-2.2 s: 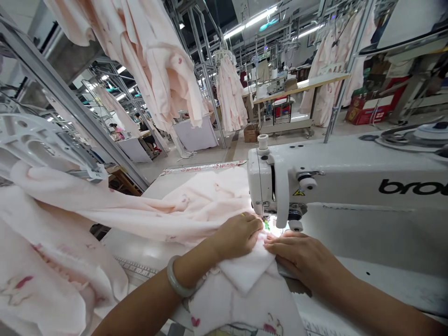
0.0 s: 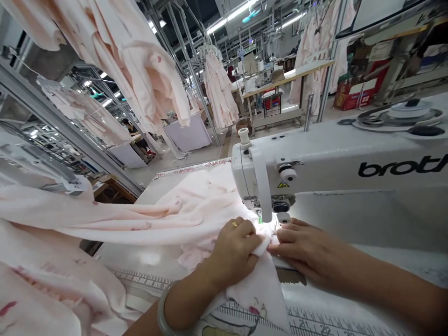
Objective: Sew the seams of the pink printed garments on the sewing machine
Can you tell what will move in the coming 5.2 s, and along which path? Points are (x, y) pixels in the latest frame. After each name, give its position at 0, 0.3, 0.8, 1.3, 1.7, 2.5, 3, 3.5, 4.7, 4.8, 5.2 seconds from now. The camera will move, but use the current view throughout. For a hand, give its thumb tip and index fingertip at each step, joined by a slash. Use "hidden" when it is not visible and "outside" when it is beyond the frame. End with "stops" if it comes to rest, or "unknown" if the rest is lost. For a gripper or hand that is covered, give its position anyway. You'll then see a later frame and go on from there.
left hand: (257, 242)/(260, 247) (256, 248)/(263, 247) (256, 245)/(262, 248) (254, 227)/(251, 236) (256, 234)/(259, 236) (251, 235)/(257, 236) (256, 257)/(262, 258) (256, 247)/(263, 249) (257, 238)/(260, 237) (257, 238)/(258, 238) (262, 240)/(258, 243)
right hand: (279, 254)/(274, 265) (280, 254)/(281, 269) (275, 243)/(264, 242) (276, 239)/(269, 239) (275, 240)/(272, 246) (277, 246)/(267, 241) (285, 300)/(279, 308) (281, 318)/(256, 279) (279, 267)/(261, 257) (278, 253)/(262, 248) (274, 254)/(269, 257)

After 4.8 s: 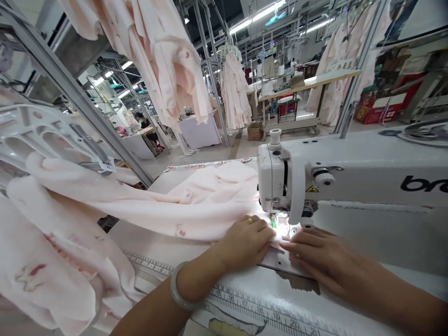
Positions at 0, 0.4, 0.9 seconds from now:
right hand: (293, 258)/(276, 251) (288, 258)/(280, 261) (290, 258)/(277, 253)

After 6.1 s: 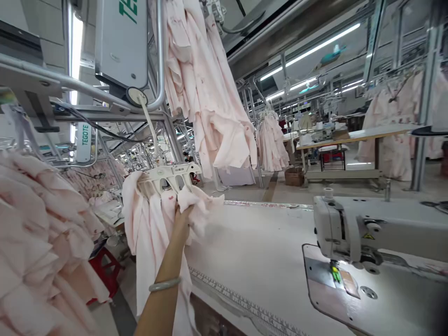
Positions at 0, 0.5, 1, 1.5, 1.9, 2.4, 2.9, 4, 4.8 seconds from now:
small pink printed fabric piece: (197, 205) (235, 234) (320, 300) (284, 307) (293, 317) (306, 322) (305, 311) (290, 273) (287, 277)

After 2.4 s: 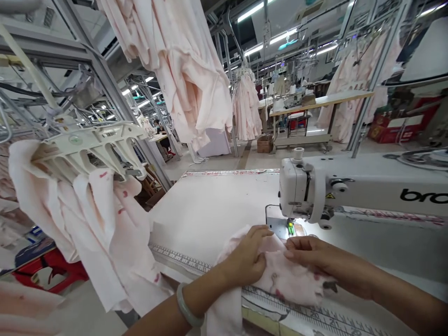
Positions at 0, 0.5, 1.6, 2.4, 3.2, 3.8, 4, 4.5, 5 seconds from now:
small pink printed fabric piece: (262, 275) (262, 266) (253, 234) (250, 238) (249, 231) (249, 229) (250, 233) (249, 230) (248, 230)
left hand: (263, 260)/(275, 235) (278, 274)/(284, 245) (294, 236)/(289, 235) (288, 243)/(292, 246) (286, 235)/(291, 236) (282, 235)/(288, 237) (281, 249)/(298, 249) (282, 242)/(298, 246) (288, 243)/(293, 246)
right hand: (280, 254)/(296, 260) (294, 251)/(285, 238) (313, 268)/(301, 266) (315, 264)/(298, 253) (309, 251)/(299, 247) (315, 255)/(302, 239) (317, 256)/(301, 246) (315, 255)/(302, 251) (312, 261)/(295, 249)

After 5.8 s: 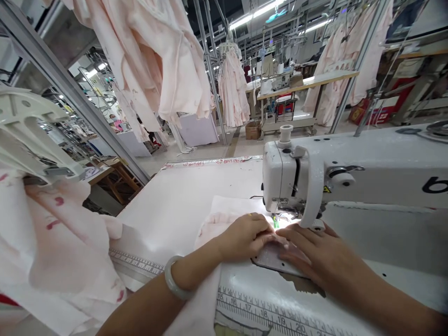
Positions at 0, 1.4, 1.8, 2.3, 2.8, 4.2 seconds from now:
small pink printed fabric piece: (224, 231) (227, 230) (229, 226) (227, 227) (226, 227) (233, 262)
left hand: (275, 236)/(271, 241) (269, 249)/(280, 253) (268, 236)/(279, 236) (265, 232)/(274, 228) (259, 231)/(276, 227) (282, 246)/(268, 241)
right hand: (287, 247)/(278, 238) (299, 259)/(280, 256) (296, 256)/(279, 239) (292, 252)/(280, 238) (293, 254)/(280, 238) (296, 302)/(281, 293)

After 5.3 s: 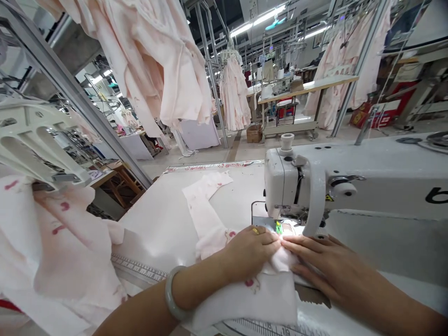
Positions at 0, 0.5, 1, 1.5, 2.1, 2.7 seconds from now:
small pink printed fabric piece: (234, 257) (234, 254) (236, 254) (235, 246) (235, 241) (235, 239)
left hand: (273, 252)/(280, 247) (272, 247)/(280, 243) (268, 255)/(282, 256) (271, 251)/(283, 253) (263, 238)/(277, 235) (258, 238)/(276, 231)
right hand: (293, 264)/(278, 242) (295, 261)/(278, 240) (302, 263)/(285, 259) (300, 261)/(286, 254) (296, 263)/(285, 249) (296, 262)/(284, 247)

